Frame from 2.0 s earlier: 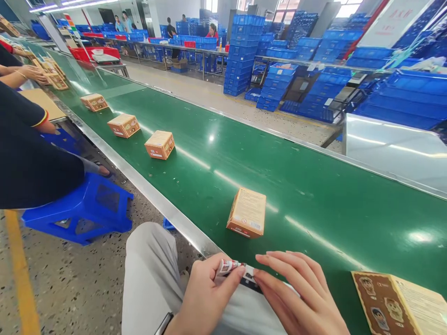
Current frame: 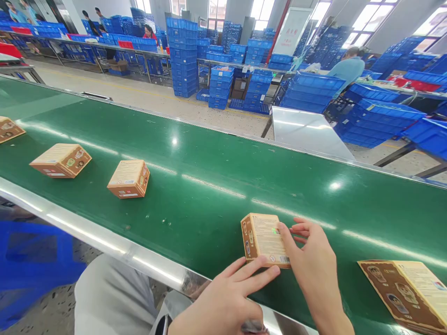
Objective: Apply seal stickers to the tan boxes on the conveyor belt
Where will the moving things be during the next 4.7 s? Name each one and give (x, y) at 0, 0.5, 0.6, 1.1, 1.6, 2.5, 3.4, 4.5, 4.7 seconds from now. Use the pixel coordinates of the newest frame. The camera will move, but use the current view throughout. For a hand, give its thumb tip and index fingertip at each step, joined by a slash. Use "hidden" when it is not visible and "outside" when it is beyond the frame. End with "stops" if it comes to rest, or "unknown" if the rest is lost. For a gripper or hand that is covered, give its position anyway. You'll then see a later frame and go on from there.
narrow seal sticker sheet: (253, 327) (214, 281) (206, 279) (207, 277) (206, 290) (218, 260) (244, 281) (213, 290) (203, 287)
left hand: outside/(256, 332) (209, 270)/(206, 291) (201, 265)/(200, 290) (194, 263)/(189, 296) (172, 277)/(185, 288) (203, 240)/(194, 260) (233, 258)/(231, 279) (197, 280)/(204, 307) (196, 280)/(204, 309)
right hand: (282, 222)/(291, 229) (233, 280)/(227, 269) (218, 277)/(213, 266) (216, 269)/(208, 278) (209, 198)/(211, 199) (207, 192)/(212, 195) (232, 199)/(240, 202) (210, 278)/(202, 279) (210, 279)/(200, 286)

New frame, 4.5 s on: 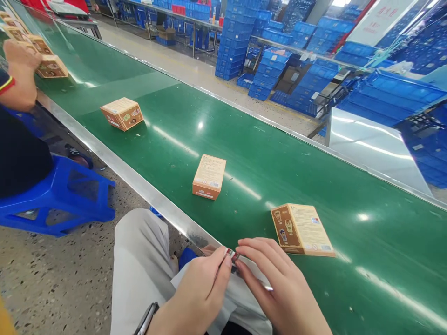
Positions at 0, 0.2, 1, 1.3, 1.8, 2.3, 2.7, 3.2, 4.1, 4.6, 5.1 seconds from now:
narrow seal sticker sheet: (244, 268) (234, 262) (251, 255) (259, 265) (276, 287) (285, 303) (291, 315) (260, 309) (255, 305) (254, 305) (259, 308)
tan printed box: (210, 176) (210, 176) (210, 176) (248, 199) (262, 210) (281, 221) (292, 231) (310, 242) (378, 258) (379, 254) (326, 231)
left hand: (228, 254)/(230, 279) (227, 254)/(229, 280) (229, 230)/(227, 244) (240, 237)/(240, 250) (259, 253)/(258, 262) (279, 268)/(276, 272) (282, 291)/(282, 301) (231, 270)/(212, 290) (232, 267)/(212, 287) (230, 267)/(211, 284) (233, 269)/(214, 287)
right hand: (245, 258)/(235, 256) (243, 258)/(233, 261) (258, 191)/(256, 195) (259, 190)/(257, 195) (272, 202)/(272, 207) (287, 212)/(288, 219) (304, 215)/(309, 230) (298, 250)/(344, 231) (331, 245)/(329, 226) (354, 253)/(336, 223) (315, 246)/(336, 233)

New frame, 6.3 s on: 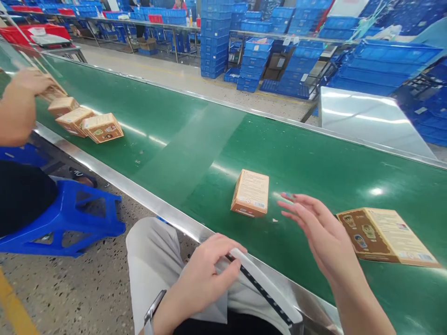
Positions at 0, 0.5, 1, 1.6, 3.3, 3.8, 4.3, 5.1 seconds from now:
narrow seal sticker sheet: (264, 288) (281, 280) (292, 298) (306, 312) hidden hidden hidden hidden
full holographic sticker sheet: hidden hidden hidden hidden hidden hidden outside (231, 291)
tan printed box: (251, 193) (260, 197) (275, 206) (288, 213) outside outside outside hidden
left hand: (236, 260)/(229, 274) (258, 244)/(253, 259) (272, 255)/(269, 273) (285, 266)/(282, 283) unknown
right hand: (291, 203)/(288, 201) (277, 185)/(275, 190) (282, 192)/(283, 201) (299, 199)/(305, 199) unknown

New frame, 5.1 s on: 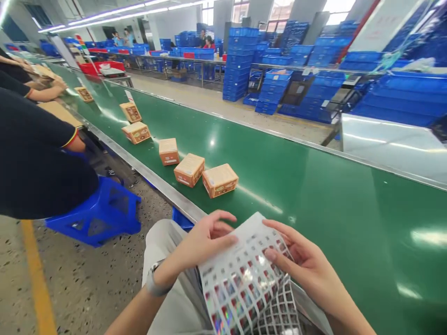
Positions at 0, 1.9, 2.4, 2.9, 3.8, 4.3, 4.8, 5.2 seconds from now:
full holographic sticker sheet: (246, 279) (283, 283) (277, 294) (260, 305) outside outside outside (294, 323)
tan printed box: (220, 180) (220, 180) (220, 180) (220, 180) (348, 274) (372, 277) (380, 280) (370, 277)
left hand: (240, 240)/(236, 225) (265, 272)/(268, 270) (265, 271)/(272, 281) (266, 274)/(270, 287) outside outside outside outside

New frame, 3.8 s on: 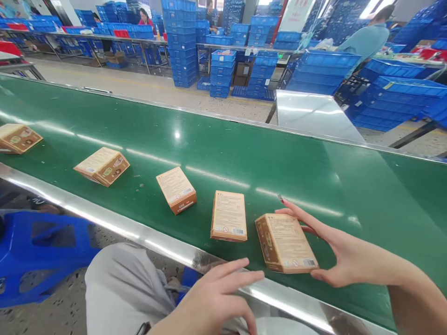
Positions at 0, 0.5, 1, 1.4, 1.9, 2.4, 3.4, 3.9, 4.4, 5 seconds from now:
full holographic sticker sheet: (269, 328) (280, 325) (262, 319) (245, 314) (221, 307) (213, 294) (211, 272) (206, 275) (203, 269) (195, 263)
tan printed box: (285, 243) (296, 245) stops
left hand: outside (275, 320)/(275, 325) (278, 330)/(275, 329) (276, 327)/outside (231, 269)/(236, 279) (220, 252)/(208, 274) (202, 243)/(207, 237) (201, 262)/(199, 275) (186, 262)/(201, 261) (176, 242)/(184, 259)
right hand: (306, 267)/(285, 203) (315, 230)/(311, 244) (316, 235)/(318, 252) (310, 231)/(320, 237) (252, 276)/(249, 265) (231, 260)/(225, 243) (217, 257)/(220, 237) (210, 265)/(219, 233) (246, 246)/(252, 222) (216, 244)/(232, 209)

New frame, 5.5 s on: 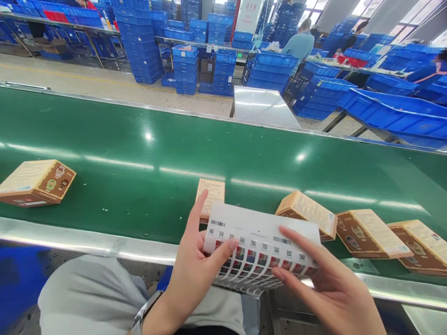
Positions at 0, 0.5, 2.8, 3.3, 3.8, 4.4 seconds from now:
full holographic sticker sheet: (260, 251) (262, 268) hidden hidden (263, 311) (358, 313)
tan printed box: (370, 234) (370, 234) outside outside (390, 230) outside
tan printed box: (307, 214) (307, 214) (307, 214) outside (394, 226) (425, 269)
tan printed box: (212, 195) (212, 195) (212, 195) (212, 195) (339, 220) (352, 244)
left hand: (236, 235)/(211, 200) (235, 256)/(236, 237) unknown
right hand: (280, 268)/(276, 234) (286, 261)/(276, 254) outside outside (383, 232)/(380, 221) unknown

